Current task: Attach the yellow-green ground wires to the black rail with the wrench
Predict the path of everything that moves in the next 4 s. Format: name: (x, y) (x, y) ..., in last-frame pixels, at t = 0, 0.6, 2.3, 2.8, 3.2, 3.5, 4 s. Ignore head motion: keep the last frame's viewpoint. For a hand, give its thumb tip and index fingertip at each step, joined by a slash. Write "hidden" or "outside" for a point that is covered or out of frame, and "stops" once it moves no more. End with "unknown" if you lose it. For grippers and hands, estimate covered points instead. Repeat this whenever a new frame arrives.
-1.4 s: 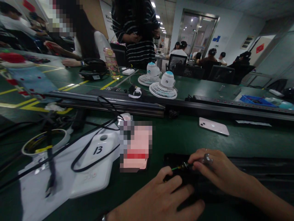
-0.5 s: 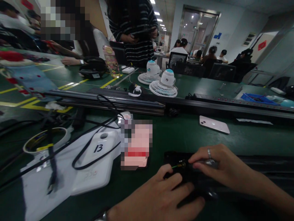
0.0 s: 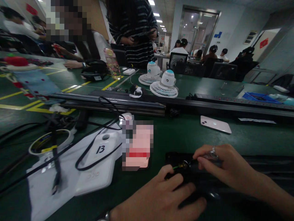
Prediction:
small silver wrench: (201, 161) (201, 162) (197, 161) (195, 158) (194, 158) (199, 154) (204, 153)
right hand: (200, 160)/(196, 165) (198, 160)/(195, 166) (194, 165)/(189, 168) (193, 155)/(196, 165) (194, 151)/(198, 163) (200, 144)/(200, 157) (201, 147)/(200, 158)

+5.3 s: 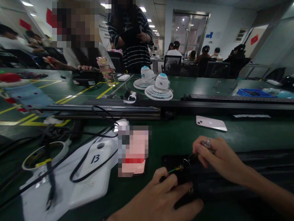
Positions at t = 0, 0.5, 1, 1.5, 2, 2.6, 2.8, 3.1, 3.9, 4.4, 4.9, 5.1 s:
small silver wrench: (197, 153) (194, 157) (192, 160) (192, 161) (190, 157) (192, 161) (192, 162) (191, 160) (191, 159) (192, 162) (191, 162) (192, 160)
right hand: (195, 146)/(196, 156) (192, 153)/(194, 165) (190, 156)/(193, 167) (190, 160)/(189, 167) (191, 157)/(184, 160) (193, 159)/(199, 174) (192, 160)/(196, 173) (192, 159)/(192, 169) (192, 158)/(188, 163) (194, 160)/(188, 164) (193, 162)/(188, 167) (194, 159)/(190, 164)

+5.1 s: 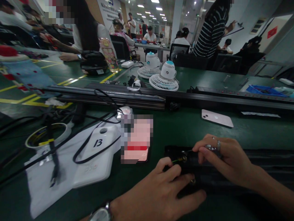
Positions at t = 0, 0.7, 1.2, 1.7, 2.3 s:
small silver wrench: (198, 151) (198, 150) (199, 150) (203, 143) (200, 143)
yellow-green ground wire: (176, 160) (176, 160) (185, 158) (183, 158) (181, 158)
left hand: (189, 197)/(204, 194) (190, 195)/(207, 194) (203, 201)/(196, 197) (202, 184)/(196, 187) (191, 191)/(189, 187)
right hand: (200, 150)/(196, 155) (200, 151)/(196, 157) (202, 148)/(199, 157) (203, 139)/(198, 148) (202, 139)/(199, 148)

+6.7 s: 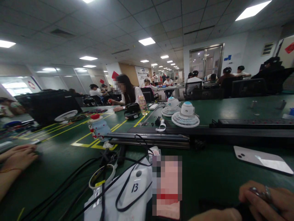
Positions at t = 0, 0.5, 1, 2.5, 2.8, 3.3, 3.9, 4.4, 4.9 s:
small silver wrench: hidden hidden (253, 204) (250, 191) (250, 195) (251, 196) (253, 191) stops

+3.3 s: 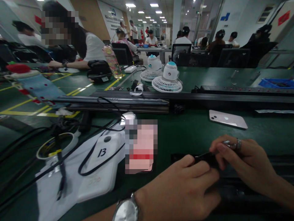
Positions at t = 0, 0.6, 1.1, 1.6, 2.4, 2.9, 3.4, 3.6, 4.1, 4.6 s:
small silver wrench: (214, 152) (217, 148) (217, 149) (217, 149) (217, 147) (219, 150) (216, 155) (214, 156) (213, 159) (214, 160)
left hand: (215, 196)/(208, 196) (213, 198)/(217, 180) (205, 193)/(207, 185) (206, 200)/(201, 186) (205, 185)/(211, 183) (206, 190)/(211, 179) (190, 163)/(192, 163) (192, 168)/(192, 165) (196, 181)/(192, 171) (198, 183)/(197, 172)
right hand: (216, 146)/(212, 155) (218, 145)/(214, 154) (217, 144)/(214, 153) (218, 144)/(214, 153) (216, 145)/(213, 154) (219, 145)/(214, 154) (218, 151)/(215, 159) (217, 153)/(212, 161) (215, 158)/(213, 167) (213, 159)/(214, 170)

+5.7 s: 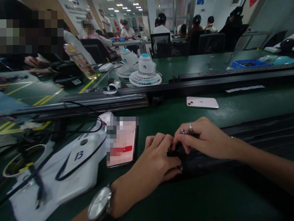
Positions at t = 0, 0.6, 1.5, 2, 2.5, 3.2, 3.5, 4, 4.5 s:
small silver wrench: (179, 139) (179, 139) (179, 138) (179, 142) (182, 136) (181, 138) (182, 137) (182, 136) (184, 135)
left hand: (181, 169)/(179, 165) (180, 171)/(178, 165) (180, 172)/(180, 168) (179, 171)/(177, 171) (174, 167)/(181, 162) (157, 169)/(180, 153) (159, 168)/(176, 152) (159, 174)/(175, 147) (173, 182)/(175, 149)
right hand: (177, 138)/(181, 151) (177, 138)/(181, 149) (175, 141)/(175, 147) (176, 143)/(178, 153) (176, 141)/(177, 146) (175, 141)/(173, 145) (176, 140)/(174, 144) (177, 139)/(175, 144) (177, 137)/(177, 142)

